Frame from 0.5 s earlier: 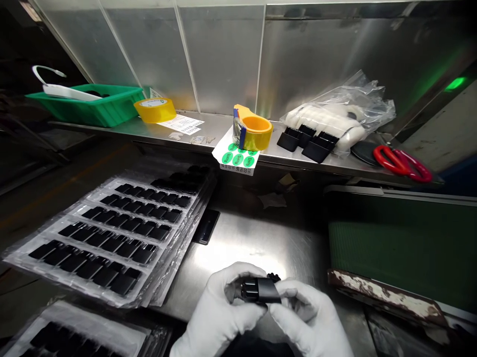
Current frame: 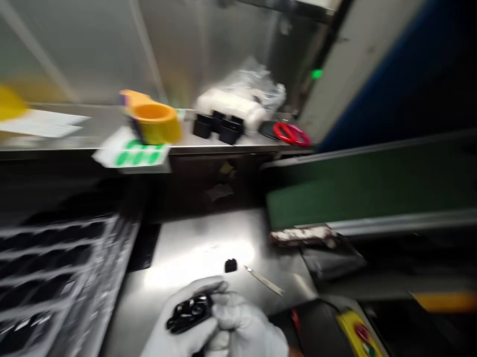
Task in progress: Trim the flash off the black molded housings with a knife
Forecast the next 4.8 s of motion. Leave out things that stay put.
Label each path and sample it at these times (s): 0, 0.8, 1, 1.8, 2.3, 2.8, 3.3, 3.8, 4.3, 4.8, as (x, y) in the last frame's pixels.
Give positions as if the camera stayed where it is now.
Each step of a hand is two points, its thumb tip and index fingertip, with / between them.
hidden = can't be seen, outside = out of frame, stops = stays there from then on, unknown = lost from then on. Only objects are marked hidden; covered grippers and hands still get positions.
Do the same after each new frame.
black molded housing: (190, 313) (279, 316) (272, 333) (265, 324) (281, 312) (203, 291) (183, 250) (174, 248) (178, 270) (164, 297)
left hand: (225, 311)/(222, 284) (289, 316)/(301, 323) (280, 332)/(300, 341) (270, 310)/(291, 320) (281, 314)/(287, 307) (187, 283)/(211, 291) (171, 247)/(192, 248) unknown
right hand: (214, 305)/(209, 314) (290, 293)/(279, 289) (274, 284)/(267, 280) (306, 306)/(299, 299) (286, 294)/(279, 288) (203, 317)/(188, 270) (187, 268)/(179, 235) (176, 274)/(171, 224) (175, 300)/(170, 251) (166, 332)/(152, 264)

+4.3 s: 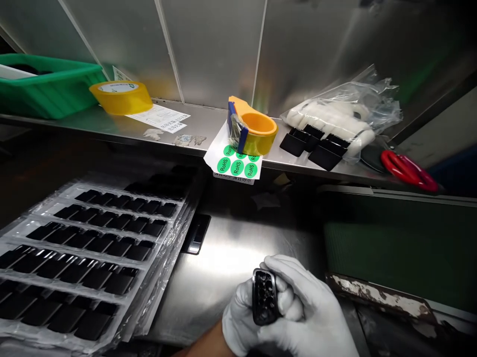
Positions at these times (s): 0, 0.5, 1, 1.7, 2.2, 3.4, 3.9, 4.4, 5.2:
black molded housing: (265, 297) (270, 338) (269, 334) outside (264, 304) (269, 310) (273, 317) (270, 308) (270, 312)
right hand: (260, 331)/(258, 272) outside/(268, 299) outside/(263, 299) outside/(257, 325) (274, 330)/(273, 302) (289, 327)/(278, 333) (292, 336)/(281, 333) (282, 340)/(277, 346) (279, 318)/(264, 305)

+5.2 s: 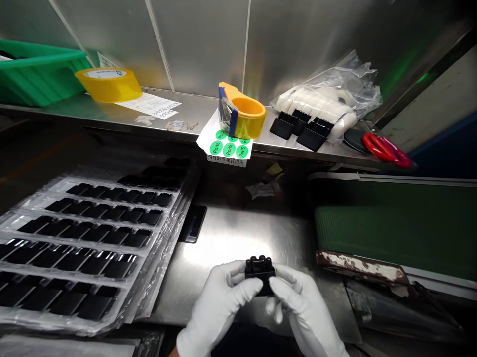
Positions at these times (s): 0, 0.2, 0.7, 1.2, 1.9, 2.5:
black molded housing: (260, 276) (262, 278) (266, 288) (278, 290) (316, 355) outside
orange air blow gun: hidden hidden hidden outside (341, 349) outside
left hand: (268, 281)/(275, 274) (273, 299)/(274, 270) (272, 302)/(271, 271) (302, 311)/(294, 279) outside outside
right hand: (268, 279)/(255, 272) (257, 297)/(258, 269) (257, 305)/(263, 272) (301, 315)/(286, 282) (329, 342)/(326, 333) outside

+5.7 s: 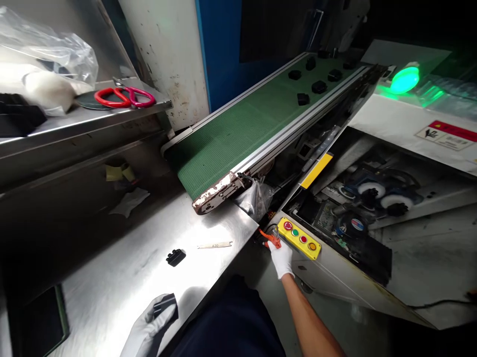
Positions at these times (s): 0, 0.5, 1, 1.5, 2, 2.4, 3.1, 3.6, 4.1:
black molded housing: hidden (165, 297) outside outside outside outside outside outside outside
orange air blow gun: (273, 240) (255, 251) hidden hidden hidden hidden hidden hidden (146, 329)
right hand: (270, 242)/(271, 244) (251, 252)/(251, 248) (178, 331)/(151, 290) outside outside outside outside outside outside

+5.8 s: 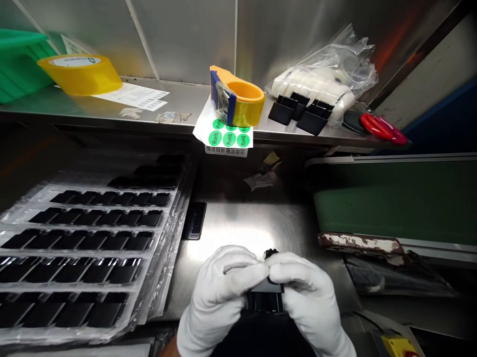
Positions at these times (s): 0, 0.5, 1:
black molded housing: (265, 296) (252, 289) (235, 313)
left hand: (262, 287)/(276, 272) (258, 307)/(254, 283) (220, 325)/(246, 322)
right hand: (268, 285)/(272, 282) (253, 313)/(249, 271) (235, 337)/(228, 284)

